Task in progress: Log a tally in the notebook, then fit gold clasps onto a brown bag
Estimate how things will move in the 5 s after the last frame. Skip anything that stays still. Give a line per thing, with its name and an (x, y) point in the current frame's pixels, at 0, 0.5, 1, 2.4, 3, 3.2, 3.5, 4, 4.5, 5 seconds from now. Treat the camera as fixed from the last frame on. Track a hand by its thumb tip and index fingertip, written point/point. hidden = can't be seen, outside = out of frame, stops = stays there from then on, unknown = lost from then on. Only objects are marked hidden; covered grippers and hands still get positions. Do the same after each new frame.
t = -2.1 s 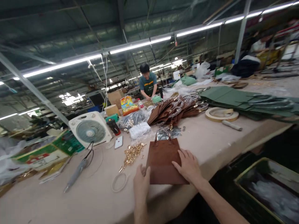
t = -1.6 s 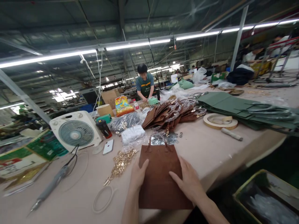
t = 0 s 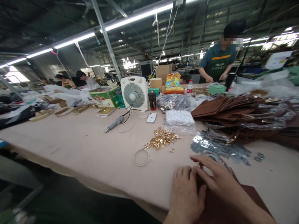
brown handbag: (224, 204) (232, 195) (225, 223) outside outside outside outside outside outside (236, 219)
gold clasp: (172, 151) (189, 148) (212, 145) (206, 184) (204, 185) (202, 185) (199, 184) (201, 187) (200, 187) (195, 184)
left hand: (206, 189)/(200, 176) (198, 184)/(198, 176) (203, 182)/(203, 178) (201, 176)/(199, 167) (201, 176)/(201, 170) (199, 175)/(201, 170) (201, 175)/(201, 171) (198, 173)/(200, 170) (199, 174)/(200, 171) (196, 173)/(199, 171)
right hand: (197, 168)/(191, 160) (174, 152)/(173, 151) (214, 147)/(211, 151) (217, 188)/(218, 197) (211, 188)/(214, 198) (210, 187)/(212, 197) (208, 186)/(211, 195) (206, 189)/(203, 181) (204, 189)/(203, 186) (202, 188)/(197, 181)

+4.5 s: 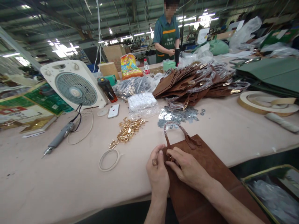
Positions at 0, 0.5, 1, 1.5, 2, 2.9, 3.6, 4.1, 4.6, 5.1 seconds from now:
brown handbag: (201, 185) (193, 177) (167, 163) (159, 158) (167, 158) (192, 176) (195, 186) (198, 187) stops
gold clasp: (170, 157) (165, 158) (164, 154) stops
gold clasp: hidden hidden hidden hidden hidden (175, 123) (201, 148) (200, 152) (201, 150) (202, 150)
left hand: (161, 151)/(163, 147) (158, 152)/(161, 148) (142, 155)/(144, 149) (132, 156)/(134, 149) (137, 155)/(139, 151) (153, 148)/(151, 142) (156, 148)/(151, 143) (198, 159)/(198, 143) (203, 158)/(198, 149) (203, 156)/(197, 150)
right hand: (169, 162)/(167, 160) (166, 163)/(161, 159) (152, 154)/(151, 146) (109, 144)/(109, 148) (119, 143)/(116, 142) (171, 125)/(173, 124) (209, 152)/(204, 156) (202, 154)/(202, 151) (205, 154)/(201, 152) (205, 153)/(203, 153)

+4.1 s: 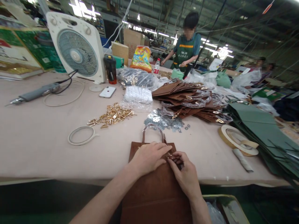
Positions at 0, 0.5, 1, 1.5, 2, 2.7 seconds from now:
brown handbag: (154, 185) (155, 186) (156, 185) (154, 179) (152, 176) (154, 181)
gold clasp: (170, 157) (171, 156) (172, 156) (176, 153) (173, 151) (174, 149)
left hand: (165, 162)/(171, 149) (169, 163)/(169, 154) (171, 161)/(168, 155) (168, 145)/(168, 144) (194, 139)/(188, 144) (169, 162)/(160, 144)
right hand: (170, 159)/(172, 157) (172, 159)/(171, 157) (173, 159)/(171, 158) (178, 155)/(178, 155) (174, 152)/(173, 152) (174, 151)/(176, 152)

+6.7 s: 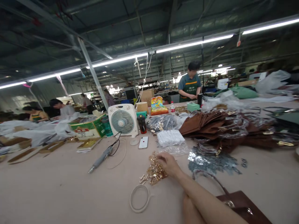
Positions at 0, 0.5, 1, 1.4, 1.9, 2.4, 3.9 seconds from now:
gold clasp: hidden (236, 184) (278, 221) (275, 217) (274, 214) (265, 213) (287, 210)
right hand: (159, 161)/(156, 160) (228, 185)/(224, 183) (275, 223)/(270, 215) outside/(274, 217) (276, 222)/(276, 223) (272, 221)/(271, 223) (284, 216)/(282, 221)

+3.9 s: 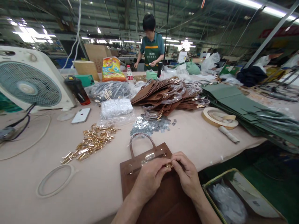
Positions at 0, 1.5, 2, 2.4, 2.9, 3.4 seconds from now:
gold clasp: (169, 165) hidden (180, 146) stops
thin white tape roll: (55, 180) (56, 183) (102, 178) (98, 181) (101, 184) (97, 184)
left hand: (169, 168)/(173, 164) outside outside outside outside outside

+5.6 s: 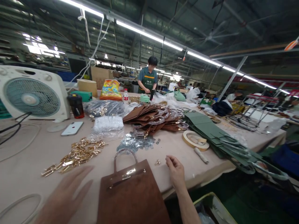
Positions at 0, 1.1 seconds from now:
gold clasp: (158, 162) (166, 156)
left hand: (99, 180)/(102, 166) (167, 151)/(166, 149)
right hand: (167, 159)/(167, 157) (170, 153)/(169, 153)

